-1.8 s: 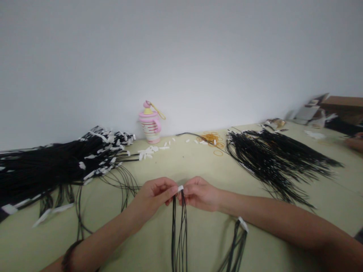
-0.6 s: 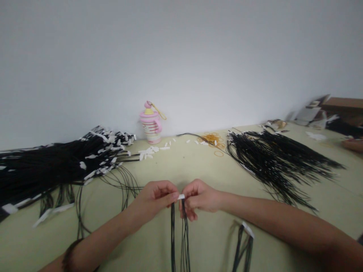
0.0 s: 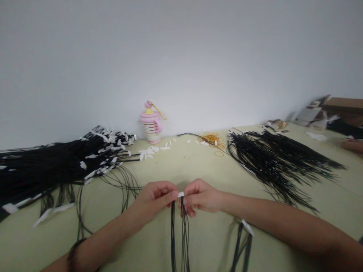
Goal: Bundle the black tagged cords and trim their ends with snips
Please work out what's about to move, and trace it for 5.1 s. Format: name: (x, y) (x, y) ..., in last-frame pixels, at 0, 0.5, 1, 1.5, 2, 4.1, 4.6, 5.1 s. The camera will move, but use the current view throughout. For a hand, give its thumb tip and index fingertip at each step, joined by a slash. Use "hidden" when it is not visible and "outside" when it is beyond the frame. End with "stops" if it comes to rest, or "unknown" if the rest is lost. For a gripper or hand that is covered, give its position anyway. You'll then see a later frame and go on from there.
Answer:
black cord bundle with white end connectors: (183, 248) (180, 248) (181, 249) (176, 249) (162, 188) (119, 190) (186, 203) (194, 210)
left hand: (180, 193)/(178, 199) (181, 192)/(177, 200) (180, 190)/(178, 197) (166, 167)/(166, 171) (133, 99)/(134, 98) unknown
right hand: (183, 204)/(182, 208) (183, 205)/(177, 207) (180, 211)/(178, 206) (175, 228)/(167, 232) (168, 192)/(166, 189) (168, 206)/(167, 203) (192, 145)/(189, 141) (195, 146)/(192, 149)

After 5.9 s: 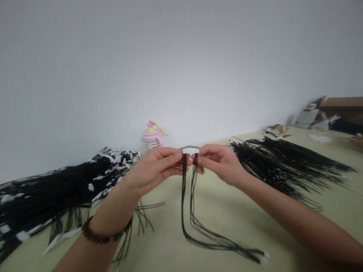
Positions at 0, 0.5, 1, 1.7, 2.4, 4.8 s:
black cord bundle with white end connectors: (194, 230) (195, 236) (197, 238) (204, 220) (204, 226) (134, 173)
left hand: (185, 154)/(191, 160) (187, 163)/(189, 168) (189, 166)/(189, 167) (194, 172)/(188, 168) (184, 163)/(184, 167) (81, 122)/(87, 127)
right hand: (195, 161)/(194, 160) (194, 172)/(195, 165) (192, 167)/(192, 166) (190, 181)/(194, 165) (175, 202)/(179, 223) (172, 208)/(170, 230)

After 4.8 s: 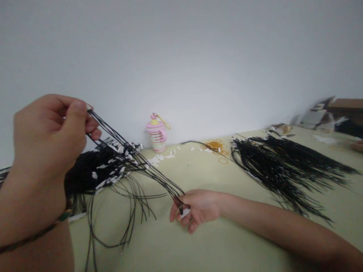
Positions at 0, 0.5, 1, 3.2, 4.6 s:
black cord bundle with white end connectors: (139, 162) (135, 163) (137, 168) (133, 162) (191, 218)
right hand: (174, 199)/(172, 220) (173, 198)/(168, 221) (174, 206)/(169, 227) (185, 174)/(185, 175) (203, 157)/(204, 151)

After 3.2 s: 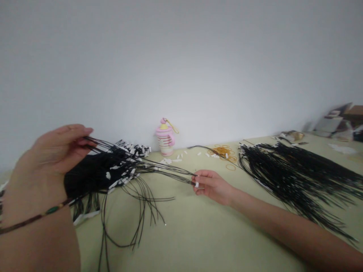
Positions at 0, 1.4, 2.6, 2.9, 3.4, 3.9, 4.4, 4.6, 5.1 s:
black cord bundle with white end connectors: (146, 164) (205, 222) (211, 225) (216, 226) (215, 227) (214, 226) (219, 227) (216, 227) (213, 226)
left hand: (95, 134)/(90, 134) (216, 163)/(216, 170) (213, 160)/(212, 168) (218, 163)/(213, 171) (213, 168)/(210, 171) (210, 167)/(208, 171) (212, 175)/(209, 172) (212, 172)/(209, 169) (212, 173)/(210, 167)
right hand: (195, 178)/(194, 180) (216, 162)/(216, 156) (211, 162)/(209, 152) (217, 161)/(212, 154) (213, 162)/(208, 156) (211, 164)/(208, 157) (213, 160)/(211, 152) (212, 161)/(208, 154) (214, 158)/(209, 149)

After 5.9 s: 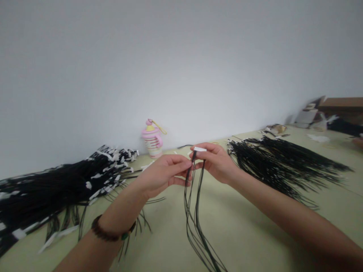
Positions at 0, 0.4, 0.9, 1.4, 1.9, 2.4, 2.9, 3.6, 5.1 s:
black cord bundle with white end connectors: (196, 229) (193, 230) (198, 232) (198, 235) (202, 245) (202, 244) (203, 233) (201, 241) (148, 185)
left hand: (194, 162)/(193, 170) (196, 165)/(192, 172) (198, 173)/(194, 179) (190, 171)/(187, 178) (193, 167)/(190, 167) (192, 170)/(189, 172) (188, 158)/(185, 159) (189, 164)/(187, 167) (116, 133)/(117, 130)
right hand: (194, 154)/(192, 149) (194, 156)/(193, 151) (194, 163)/(191, 154) (191, 169)/(189, 162) (188, 171)/(188, 162) (186, 174)/(187, 166) (180, 201)/(177, 198) (180, 180)/(180, 181) (176, 251)/(181, 262)

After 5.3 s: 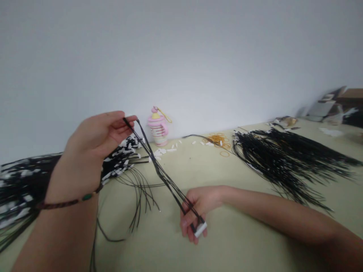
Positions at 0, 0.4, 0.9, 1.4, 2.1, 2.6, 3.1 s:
black cord bundle with white end connectors: (161, 172) (160, 174) (158, 182) (156, 180) (148, 166) (144, 166) (138, 165)
left hand: (128, 117)/(131, 118) (128, 119)/(132, 120) (135, 127)/(138, 119) (123, 132)/(122, 136) (105, 113)/(105, 117) unknown
right hand: (184, 230)/(186, 236) (179, 226)/(184, 234) (189, 234)/(188, 239) (188, 226)/(190, 234) (179, 210)/(183, 223) (174, 187)/(177, 214) (176, 194)/(175, 218)

